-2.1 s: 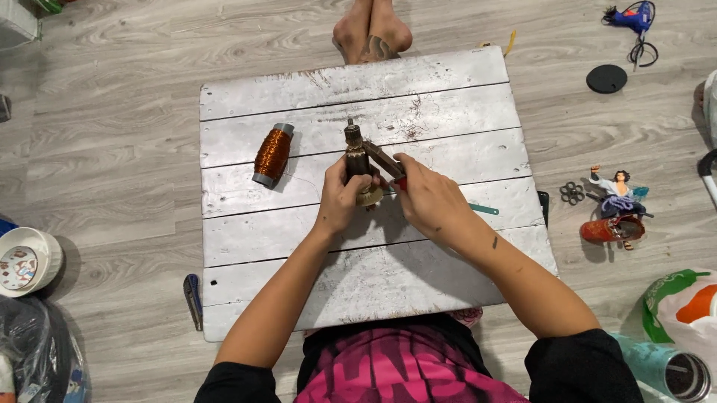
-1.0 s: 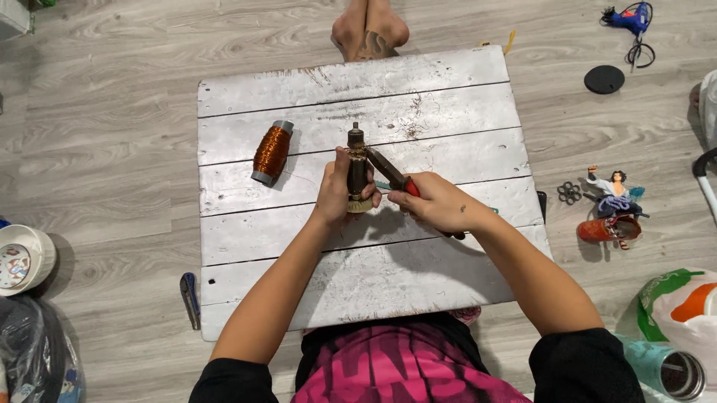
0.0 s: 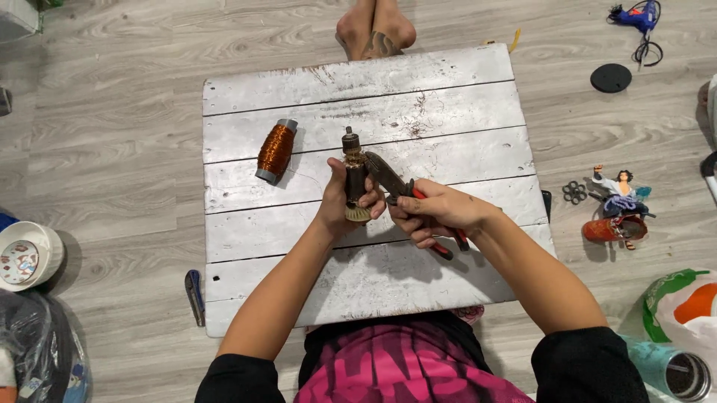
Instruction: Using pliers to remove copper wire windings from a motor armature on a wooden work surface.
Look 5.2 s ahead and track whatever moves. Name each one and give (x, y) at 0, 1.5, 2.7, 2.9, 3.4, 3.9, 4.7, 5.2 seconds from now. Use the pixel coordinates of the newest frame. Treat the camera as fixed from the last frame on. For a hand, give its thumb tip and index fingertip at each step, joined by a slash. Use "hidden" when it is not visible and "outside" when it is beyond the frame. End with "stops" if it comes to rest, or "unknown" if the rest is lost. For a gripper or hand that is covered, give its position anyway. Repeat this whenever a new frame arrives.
motor armature: (354, 176) (354, 155) (365, 165) stops
red-handled cutting pliers: (412, 197) (417, 164) (409, 168) (408, 168) (404, 179) (409, 184) (404, 179) (402, 179)
left hand: (324, 162)/(370, 191) (347, 148)/(371, 155) (364, 168)/(382, 168) (361, 161)/(378, 176) (386, 164)/(374, 189) (381, 164)/(370, 189) (379, 167)/(376, 185) (380, 172)/(380, 186)
right hand: (393, 200)/(409, 219) (409, 171)/(417, 136) (422, 172)/(417, 157) (419, 175)/(412, 161) (401, 187)/(401, 185) (384, 191)/(401, 206) (402, 185)/(392, 173) (402, 184)/(396, 167)

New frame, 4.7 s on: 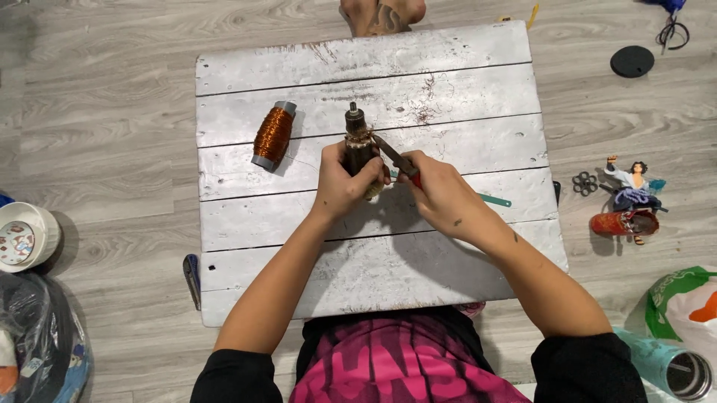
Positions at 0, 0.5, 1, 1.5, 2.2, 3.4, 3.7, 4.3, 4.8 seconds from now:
motor armature: (360, 153) (365, 154) (361, 151) (364, 155) (357, 164) (344, 164) (344, 145) (364, 151) (366, 150)
red-handled cutting pliers: (411, 172) (409, 172) (402, 168) (411, 177) (415, 196) (440, 158) (430, 157) (417, 172) (415, 170)
left hand: (384, 159)/(381, 179) (385, 164)/(385, 180) (384, 156)/(383, 180) (402, 160)/(383, 189) (393, 172)/(372, 199) (374, 177)/(361, 187) (363, 142)/(359, 159) (378, 158)/(384, 163) (380, 155)/(385, 168)
right hand: (408, 179)/(399, 166) (409, 177)/(403, 159) (405, 187)/(399, 178) (403, 183)/(403, 189) (389, 203)/(410, 215) (434, 135)/(419, 153) (419, 181)/(388, 136) (426, 189)/(409, 121) (421, 191)/(405, 155)

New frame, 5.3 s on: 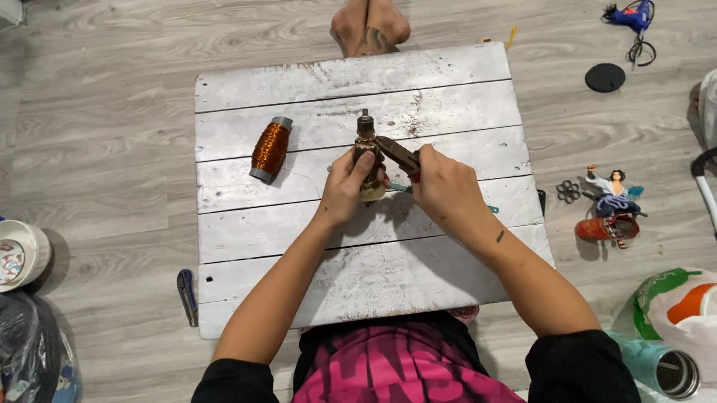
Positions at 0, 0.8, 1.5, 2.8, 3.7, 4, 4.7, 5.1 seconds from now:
motor armature: (367, 157) (362, 170) (355, 155) (359, 153) (354, 155) (352, 153) (359, 152) (366, 152)
red-handled cutting pliers: (414, 168) (407, 177) (428, 146) (422, 151) (424, 160) (432, 153) (423, 158) (425, 155)
left hand: (373, 152)/(382, 167) (345, 151)/(378, 180) (354, 144)/(373, 161) (370, 158)/(371, 161) (357, 148)/(371, 153) (357, 150)/(367, 154) (376, 154)/(364, 143) (378, 162)/(369, 150)
right hand: (423, 170)/(423, 172) (408, 178)/(406, 179) (439, 168)/(427, 110) (419, 160)/(415, 131) (412, 167)/(418, 163) (429, 164)/(427, 142) (425, 172)/(420, 135) (424, 170)/(422, 128)

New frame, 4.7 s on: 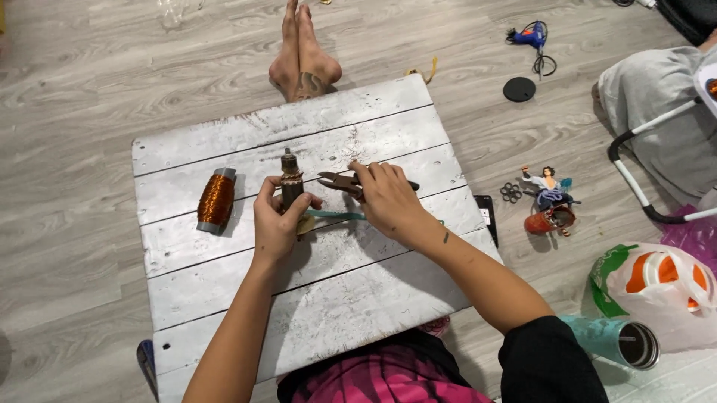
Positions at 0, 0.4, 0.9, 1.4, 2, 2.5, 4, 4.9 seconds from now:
left hand: (309, 192)/(298, 183) (315, 199)/(306, 188) (301, 191)/(313, 192) (296, 192)/(312, 193) (299, 191)/(313, 195) (303, 191)/(316, 196) (306, 194)/(299, 189) (308, 202)/(301, 192)
right hand: (365, 200)/(353, 167) (363, 198)/(352, 161) (364, 192)/(348, 161) (366, 192)/(349, 161) (367, 197)/(358, 182) (363, 206)/(361, 200) (380, 194)/(373, 177) (369, 223)/(349, 191)

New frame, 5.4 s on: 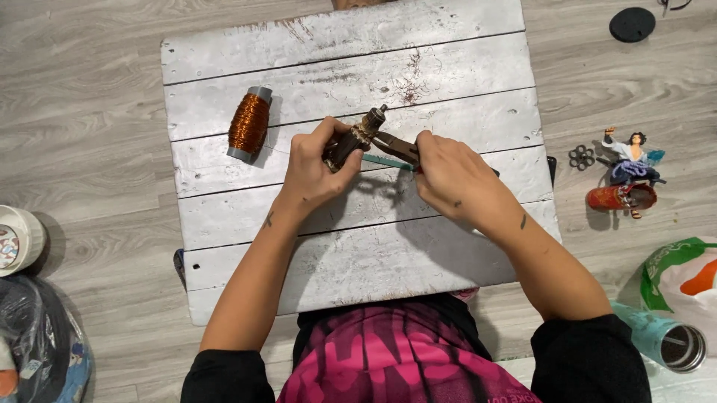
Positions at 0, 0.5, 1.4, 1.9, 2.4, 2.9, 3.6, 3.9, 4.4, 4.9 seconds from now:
red-handled cutting pliers: (416, 157) (412, 160) (420, 151) (410, 152) (412, 144) (411, 140) (407, 152) (411, 152) (414, 159) (413, 164)
left hand: (360, 153)/(351, 138) (351, 149)/(353, 148) (345, 142)/(342, 130) (357, 149)/(346, 131) (353, 138)/(349, 131) (353, 138)/(347, 130) (365, 148)/(351, 138) (363, 147)/(352, 138) (354, 137)/(359, 134) (351, 135)/(359, 137)
right hand: (426, 179)/(425, 164) (424, 174)/(423, 170) (426, 170)/(416, 152) (417, 172)/(407, 154) (421, 158)/(419, 148) (413, 160)/(412, 128) (410, 168)/(405, 151) (415, 162)/(415, 157) (402, 178)/(398, 179) (405, 187)/(402, 181)

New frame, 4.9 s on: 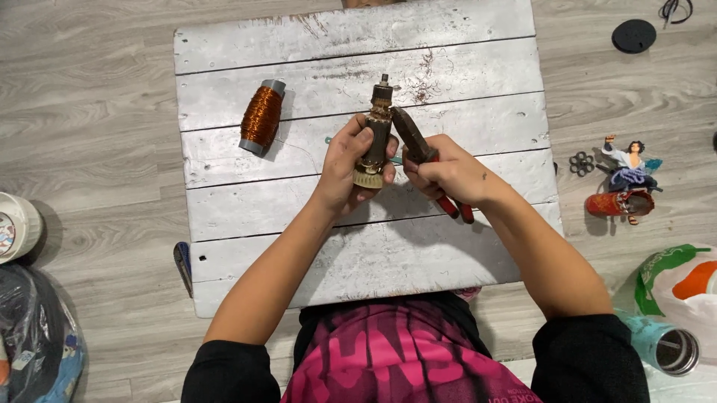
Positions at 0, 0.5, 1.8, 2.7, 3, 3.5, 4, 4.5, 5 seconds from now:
motor armature: (375, 134) (357, 123) (377, 133) (360, 127) (362, 129) (356, 126) (351, 121) (359, 118) (360, 119)
red-handled cutting pliers: (428, 160) (439, 144) (424, 155) (433, 149) (425, 141) (416, 148) (429, 164) (430, 153) (436, 134)
left hand: (370, 129)/(376, 131) (354, 124)/(349, 116) (383, 138)/(367, 127) (353, 117)/(350, 115) (375, 130)/(360, 116) (387, 138)/(369, 116) (355, 127)/(360, 109) (371, 131)/(355, 109) (369, 132)/(354, 111)
right hand: (419, 183)/(416, 177) (438, 164)/(414, 138) (415, 152)/(419, 159) (413, 158)/(421, 161) (414, 159)/(419, 138) (399, 163)/(419, 150) (417, 161)/(396, 164) (425, 174)/(400, 163) (436, 155)/(434, 133)

